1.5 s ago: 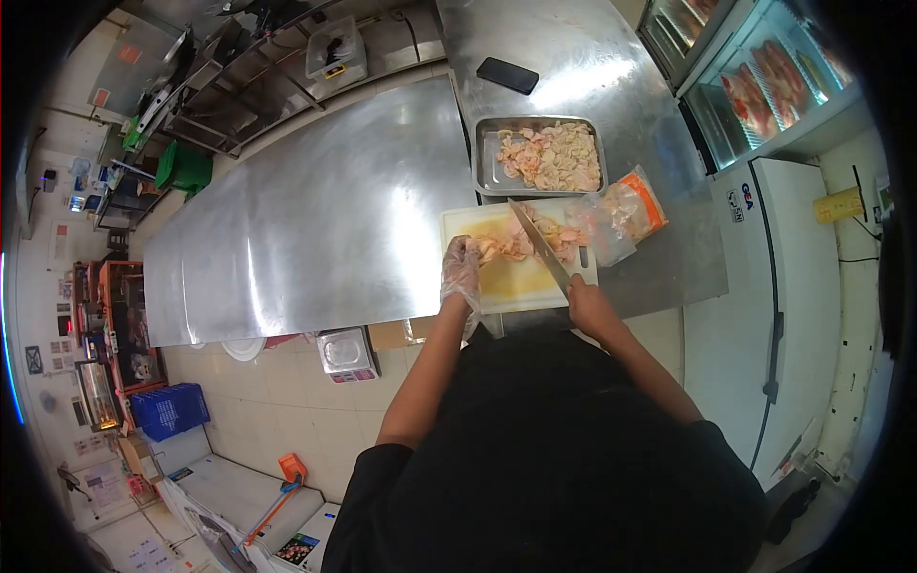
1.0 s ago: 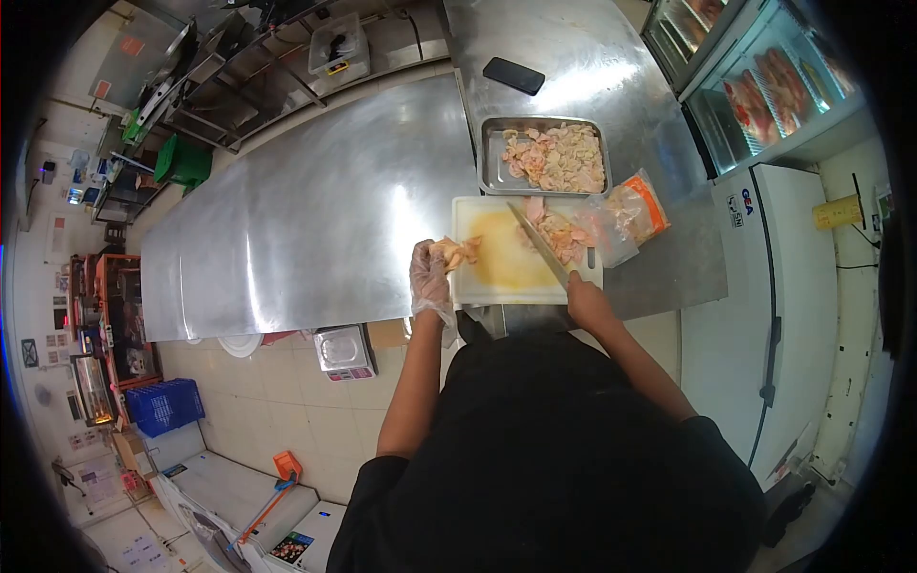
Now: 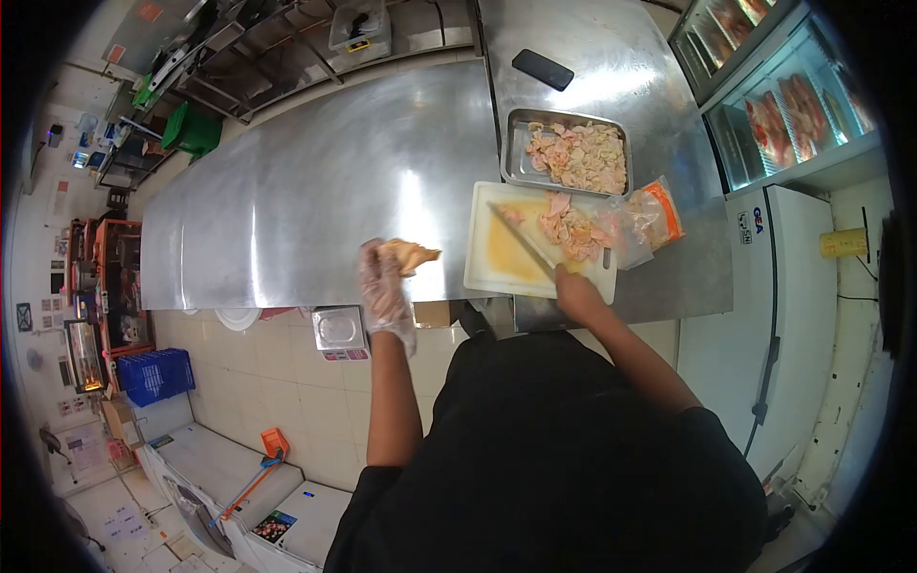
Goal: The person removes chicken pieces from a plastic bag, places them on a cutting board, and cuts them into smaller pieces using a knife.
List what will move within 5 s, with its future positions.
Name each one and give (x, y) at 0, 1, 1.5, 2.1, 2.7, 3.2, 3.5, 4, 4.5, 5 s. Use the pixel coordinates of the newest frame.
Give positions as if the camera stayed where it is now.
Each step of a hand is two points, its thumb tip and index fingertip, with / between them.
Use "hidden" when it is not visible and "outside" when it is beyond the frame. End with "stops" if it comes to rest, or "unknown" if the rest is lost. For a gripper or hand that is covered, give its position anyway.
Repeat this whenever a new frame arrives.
large kitchen knife: (533, 254) (544, 264) (532, 267) (514, 241) (574, 272) (545, 259) (549, 256) (524, 274) (500, 236) (500, 227)
raw chicken piece: (410, 256) (509, 254) (509, 249) (512, 246) (538, 229) (511, 250) (508, 251) (499, 257) (497, 261) (502, 247)
left hand: (388, 250)/(388, 242) (497, 251)/(486, 250) (507, 242)/(504, 240) (506, 244)/(502, 243) (531, 222)/(529, 224) (497, 250)/(493, 252) (491, 257)/(486, 259) (497, 256)/(494, 254) (498, 264)/(497, 260) (505, 248)/(500, 247)
right hand: (558, 283)/(562, 279) (565, 294)/(572, 296) (558, 303)/(559, 298) (538, 274)/(541, 267) (587, 292)/(593, 293) (567, 288)/(573, 287) (572, 286)/(578, 286) (546, 308)/(555, 306) (522, 265)/(525, 260) (522, 262)/(525, 256)

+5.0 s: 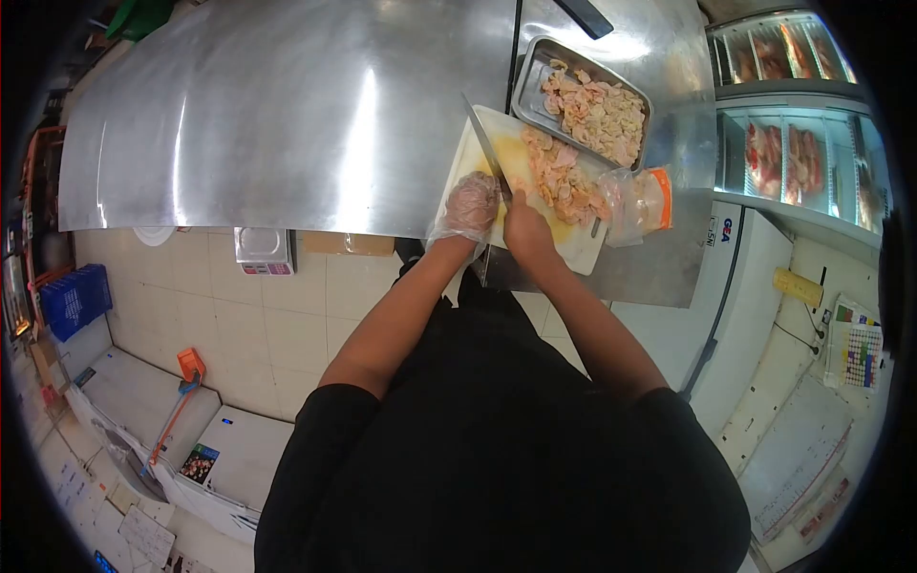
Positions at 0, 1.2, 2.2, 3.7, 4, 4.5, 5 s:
large kitchen knife: (494, 165) (536, 180) (648, 222) (545, 215) (516, 230) (470, 162) (490, 163)
raw chicken piece: (491, 189) (511, 189) (553, 104) hidden hidden hidden hidden
left hand: (496, 192)/(489, 189) (510, 194)/(505, 180) (568, 112)/(551, 100) (472, 206)/(463, 204) (471, 207)/(463, 202) (485, 205)/(479, 205) (497, 193)/(493, 191)
right hand: (512, 212)/(516, 206) (547, 212)/(550, 209) (646, 261)/(643, 267) (569, 253)/(572, 254) (544, 268)/(549, 268) (497, 207)/(502, 203) (514, 207)/(515, 199)

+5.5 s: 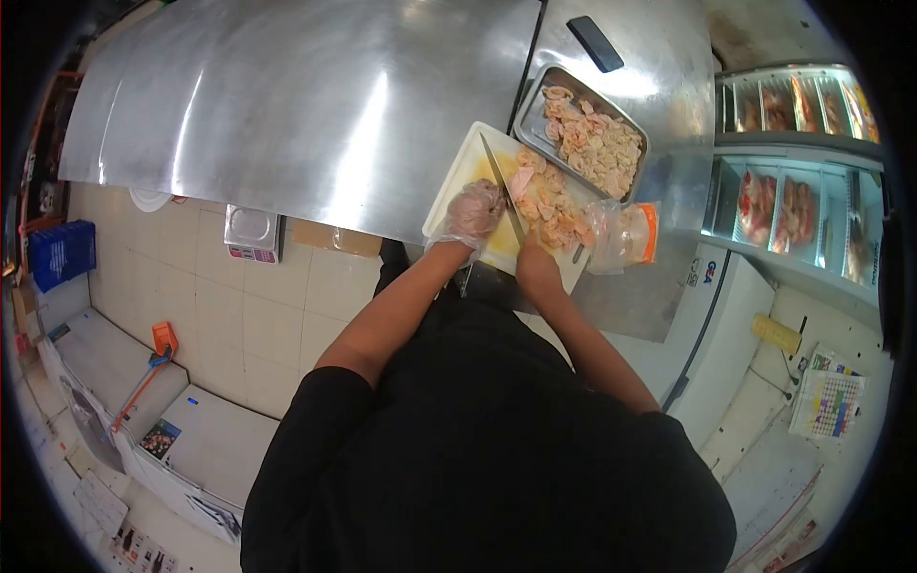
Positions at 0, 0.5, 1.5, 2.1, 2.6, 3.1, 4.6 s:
large kitchen knife: (509, 203) (505, 177) (559, 248) (537, 246) (530, 265) (532, 274) (557, 289)
raw chicken piece: hidden hidden (509, 188) (492, 197) (490, 188) (498, 210) (504, 205)
left hand: (503, 202)/(499, 198) (498, 220)/(494, 214) (507, 185)/(507, 171) (496, 209)/(496, 195) (492, 192)/(479, 184) (499, 220)/(497, 215) (494, 210)/(495, 204)
right hand: (523, 251)/(527, 246) (518, 217)/(525, 216) (564, 294)/(566, 295) (551, 290)/(553, 290) (548, 305)/(548, 307) (550, 306)/(551, 314) (572, 322)/(564, 330)

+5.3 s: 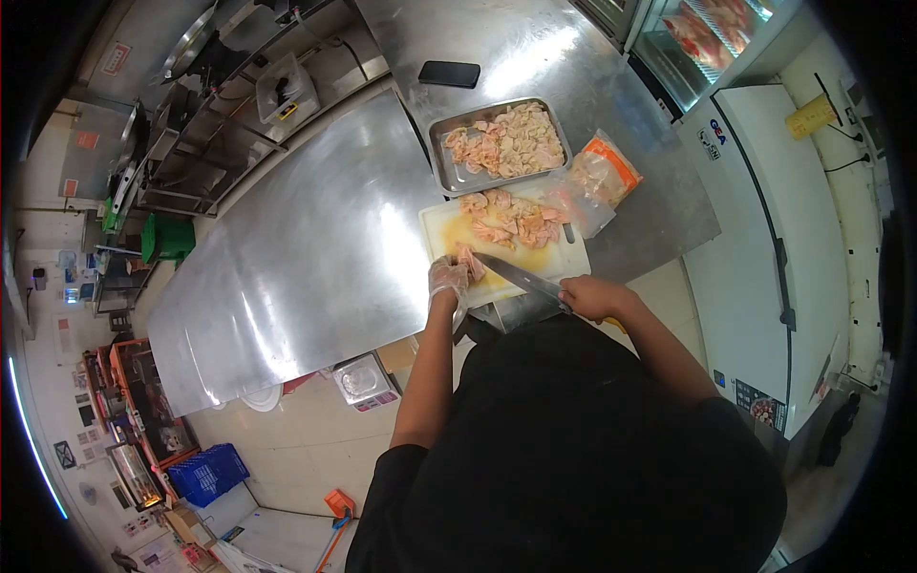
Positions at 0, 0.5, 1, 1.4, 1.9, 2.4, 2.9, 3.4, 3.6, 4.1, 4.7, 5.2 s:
large kitchen knife: (527, 281) (530, 279) (531, 279) (537, 275) (536, 246) (508, 245) (497, 267) (451, 237) (444, 232) (508, 254) (485, 270) (487, 268)
raw chicken piece: (468, 264) (461, 262) (453, 264) (456, 269) (482, 239) (477, 260) (469, 265) (472, 263) (470, 265) (463, 263) (469, 267) (464, 273)
left hand: (464, 258)/(459, 263) (442, 257)/(447, 259) (435, 262)/(431, 261) (447, 270)/(443, 260) (482, 253)/(481, 250) (470, 271)/(460, 277) (465, 268)/(447, 266) (468, 256)/(466, 259) (471, 260)/(470, 263) (465, 254)/(463, 255) (464, 265)/(460, 273) (463, 278)/(456, 278)
right hand: (563, 295)/(572, 301) (567, 292)/(579, 302) (566, 291)/(578, 302) (572, 292)/(581, 295) (571, 273)/(579, 280) (541, 270)/(546, 267) (535, 293)/(538, 287) (484, 258)/(489, 253) (476, 253)/(480, 250) (541, 278)/(548, 276) (520, 290)/(527, 286) (523, 285)/(529, 281)

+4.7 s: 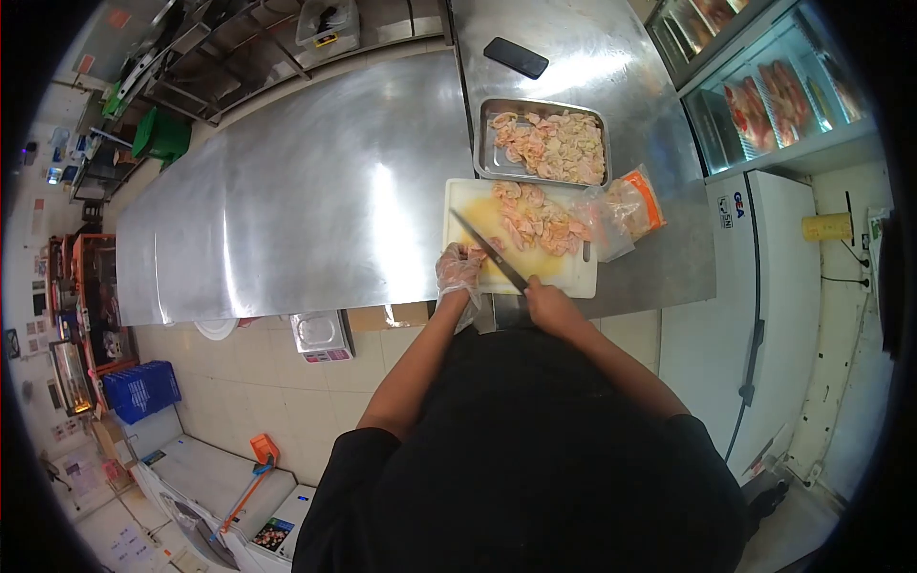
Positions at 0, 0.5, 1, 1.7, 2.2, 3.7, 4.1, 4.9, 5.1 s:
large kitchen knife: (499, 261) (501, 260) (496, 268) (503, 259) (478, 226) (602, 228) (623, 229) (621, 245) (608, 243)
raw chicken piece: (480, 252) (472, 256) (474, 259) (475, 251) (477, 250) (489, 228) (475, 246) hidden hidden
left hand: (476, 249)/(469, 255) (470, 261)/(463, 259) (472, 256)/(468, 252) (475, 248)/(472, 244) (478, 246)/(475, 246) (495, 236)/(492, 222) (482, 244)/(478, 240) (512, 229)/(501, 228) (515, 231)/(501, 232)
right hand: (528, 291)/(535, 290) (531, 287)/(537, 285) (528, 302)/(534, 301) (534, 292)/(534, 285) (510, 254)/(510, 244) (620, 269)/(623, 268) (634, 270)/(635, 274) (636, 287)/(638, 292) (624, 285)/(628, 289)

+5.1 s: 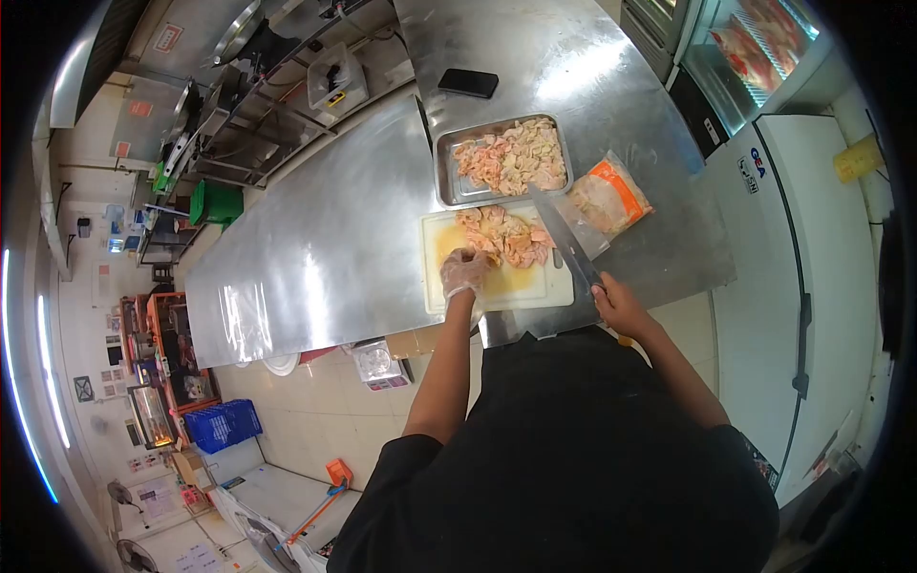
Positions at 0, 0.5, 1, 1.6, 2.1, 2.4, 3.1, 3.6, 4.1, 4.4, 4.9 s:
large kitchen knife: (569, 248) (555, 250) (479, 284) (496, 248) (488, 272) (475, 289) (460, 262) (484, 277) (448, 239) (501, 239) (552, 235)
raw chicken piece: (481, 252) (470, 262) (448, 286) (458, 252) (463, 273) (452, 278) (449, 274) (455, 266) (463, 272) (468, 274) hidden
left hand: (480, 254)/(472, 257) (464, 258)/(466, 257) (462, 277)/(444, 281) (464, 263)/(460, 249) (456, 279)/(446, 278) (449, 284)/(442, 279) (448, 275)/(449, 274) (458, 269)/(456, 266) (466, 278)/(464, 274) (471, 282)/(468, 278) (481, 262)/(476, 252)
right hand: (594, 289)/(603, 292) (583, 290)/(591, 292) (511, 303)/(517, 299) (519, 285)/(529, 285) (510, 305)/(520, 305) (499, 321)/(508, 320) (481, 291)/(488, 288) (504, 308)/(511, 305) (468, 260)/(477, 255) (523, 276)/(529, 270) (579, 273)/(585, 272)

